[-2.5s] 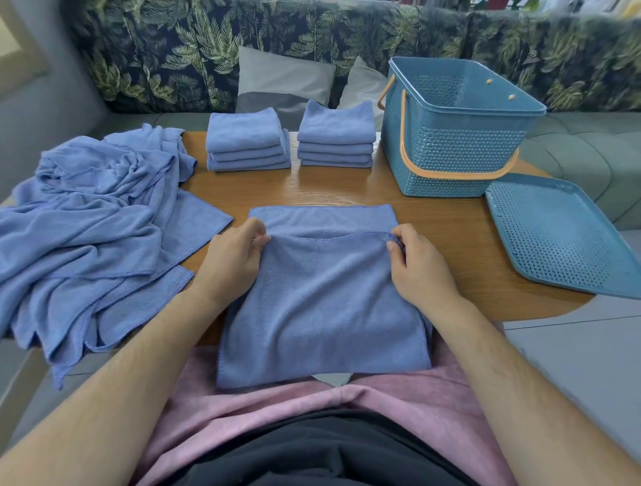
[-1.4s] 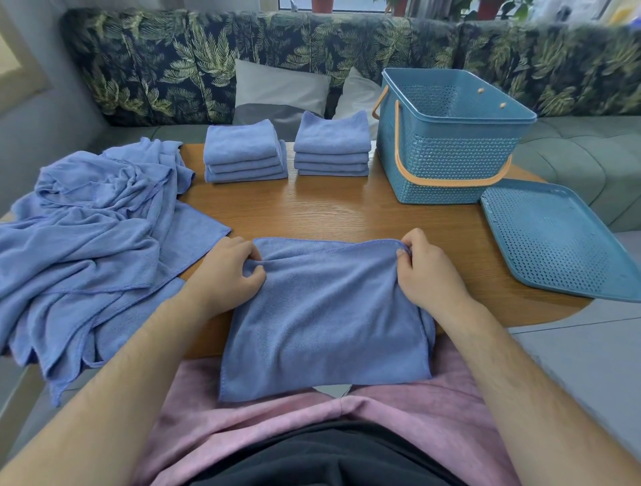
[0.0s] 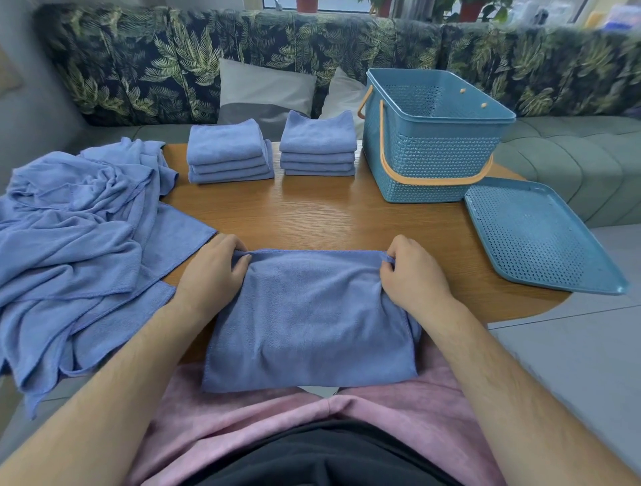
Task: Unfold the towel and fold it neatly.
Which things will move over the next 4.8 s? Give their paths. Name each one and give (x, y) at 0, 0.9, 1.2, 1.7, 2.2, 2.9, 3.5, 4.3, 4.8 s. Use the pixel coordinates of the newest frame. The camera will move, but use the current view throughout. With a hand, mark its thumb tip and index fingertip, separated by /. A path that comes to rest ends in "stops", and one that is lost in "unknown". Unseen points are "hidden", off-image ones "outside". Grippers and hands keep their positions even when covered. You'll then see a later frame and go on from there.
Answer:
blue towel: (314, 319) (313, 314) (313, 312) (311, 310) (309, 294) (292, 95) (302, 241) (307, 255) (307, 254)
left hand: (246, 256)/(243, 256) (240, 246)/(234, 244) (238, 244)/(236, 232) (236, 243)/(237, 240) (224, 212)/(221, 217) (181, 66)/(178, 62) (227, 266)/(216, 266) (236, 223)/(228, 227) (314, 243)/(317, 232)
right hand: (390, 259)/(391, 260) (390, 250)/(391, 248) (392, 246)/(386, 239) (388, 231)/(385, 237) (398, 213)/(396, 209) (405, 69)/(404, 59) (389, 267)/(388, 267) (376, 225)/(381, 234) (314, 238)/(308, 228)

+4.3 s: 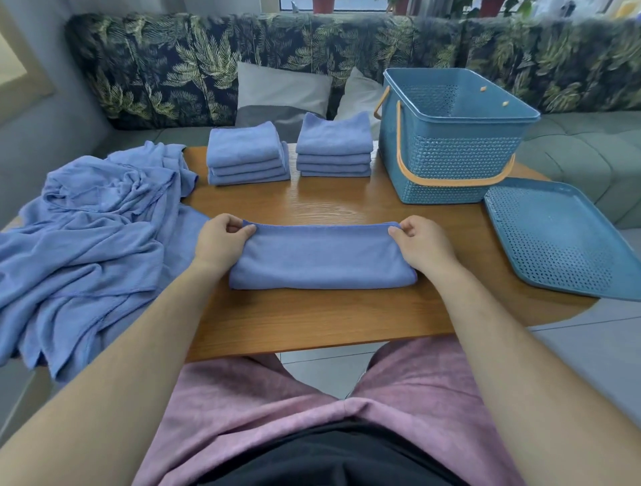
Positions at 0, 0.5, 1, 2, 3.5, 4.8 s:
blue towel: (322, 257) (323, 255) (320, 257) (322, 264) (329, 260) (329, 271)
left hand: (253, 224)/(245, 228) (330, 244)/(333, 234) (285, 248)/(277, 226) (321, 283)/(318, 254) (294, 274)/(294, 277) (309, 271)/(308, 259)
right hand: (392, 227)/(397, 236) (329, 240)/(324, 230) (365, 249)/(370, 229) (335, 287)/(329, 262) (374, 257)/(366, 264) (349, 273)/(354, 240)

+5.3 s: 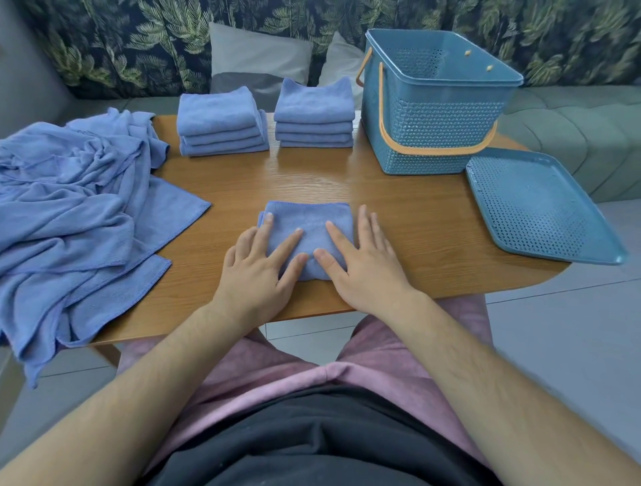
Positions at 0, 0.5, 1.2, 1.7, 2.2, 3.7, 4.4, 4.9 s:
blue towel: (309, 238) (309, 236) (300, 209) (244, 77) (214, 102) (209, 97) stops
blue towel with Yoga Fitness lettering: (60, 158) (60, 158) (60, 158) (60, 158) (60, 158) (107, 154) (271, 187) (269, 200)
left hand: (301, 258)/(296, 232) (298, 252)/(287, 228) (284, 223)/(276, 189) (219, 80)/(220, 62) (196, 112)/(193, 96) (99, 154)/(99, 154) (286, 198)/(294, 190) (254, 206)/(258, 198)
right hand: (321, 252)/(332, 220) (323, 253)/(329, 216) (330, 227)/(328, 190) (271, 80)/(266, 60) (239, 108)/(237, 100) (120, 129)/(130, 133) (326, 188)/(314, 191) (299, 196)/(307, 199)

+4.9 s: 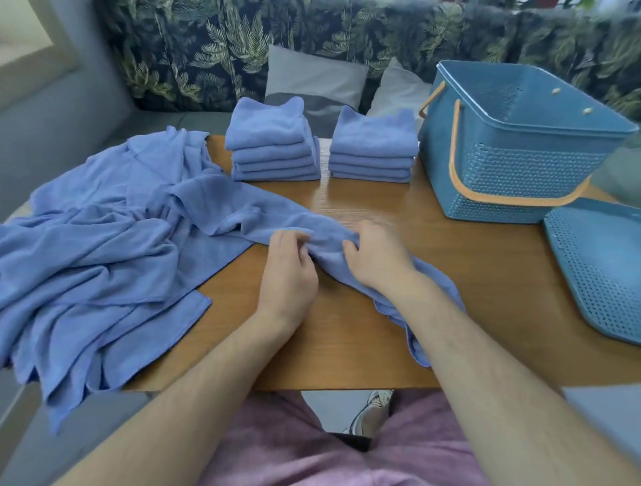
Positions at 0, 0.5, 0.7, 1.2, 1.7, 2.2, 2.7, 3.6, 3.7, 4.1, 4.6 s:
blue towel with Yoga Fitness lettering: (319, 238) (358, 273) (345, 276) (334, 289) (337, 293) (349, 286) (337, 310) (337, 281) (340, 265) (354, 170) (363, 146)
left hand: (304, 247)/(309, 238) (345, 258)/(339, 253) (322, 253)/(327, 250) (316, 239)/(330, 245) (289, 235)/(286, 242) (253, 224)/(262, 237) (249, 233)/(251, 214) (206, 176)/(212, 164) (202, 146)/(203, 133) outside outside
right hand: (352, 237)/(360, 242) (379, 244)/(364, 267) (354, 256)/(351, 269) (321, 245)/(322, 258) (360, 226)/(364, 237) (432, 214)/(446, 213) (407, 266)/(380, 250) (449, 169)/(445, 145) (468, 138)/(463, 107) outside outside

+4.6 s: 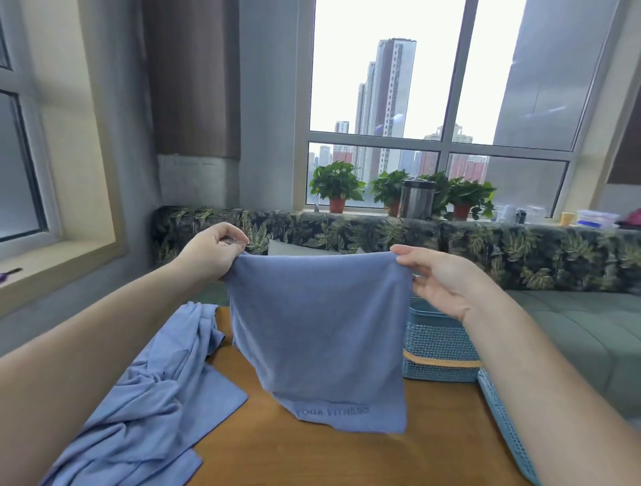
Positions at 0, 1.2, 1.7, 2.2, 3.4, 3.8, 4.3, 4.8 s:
blue towel with Yoga Fitness lettering: (322, 331) (321, 300) (324, 396) (323, 398) (322, 413) (324, 465) outside outside
left hand: (243, 244)/(246, 246) (250, 258)/(258, 259) (253, 401)/(255, 406) (254, 403)/(252, 414) (295, 428)/(295, 409) (308, 446)/(299, 452) (313, 445)/(301, 456) (302, 440)/(298, 419)
right hand: (397, 263)/(389, 252) (410, 269)/(399, 268) (402, 425)/(398, 425) (409, 425)/(403, 436) (355, 445)/(356, 419) (341, 474)/outside (338, 482)/(346, 464) (373, 442)/(372, 426)

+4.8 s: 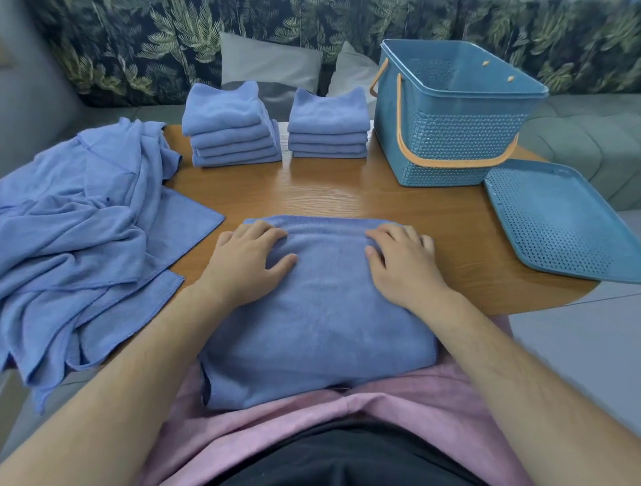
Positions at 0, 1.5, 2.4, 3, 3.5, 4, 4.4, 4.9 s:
blue towel with Yoga Fitness lettering: (322, 309) (321, 312) (320, 311) (318, 308) (318, 308) (316, 274) (302, 94) (313, 201)
left hand: (293, 253)/(287, 235) (252, 233)/(243, 233) (243, 230)/(245, 226) (240, 220)/(242, 220) (238, 220)/(235, 224) (218, 154)/(220, 163) outside (209, 206)/(216, 208)
right hand: (371, 248)/(369, 235) (400, 235)/(398, 238) (401, 234)/(398, 232) (398, 231)/(403, 231) (404, 230)/(400, 232) (405, 162)/(400, 163) (427, 4)/(418, 0) (410, 205)/(406, 203)

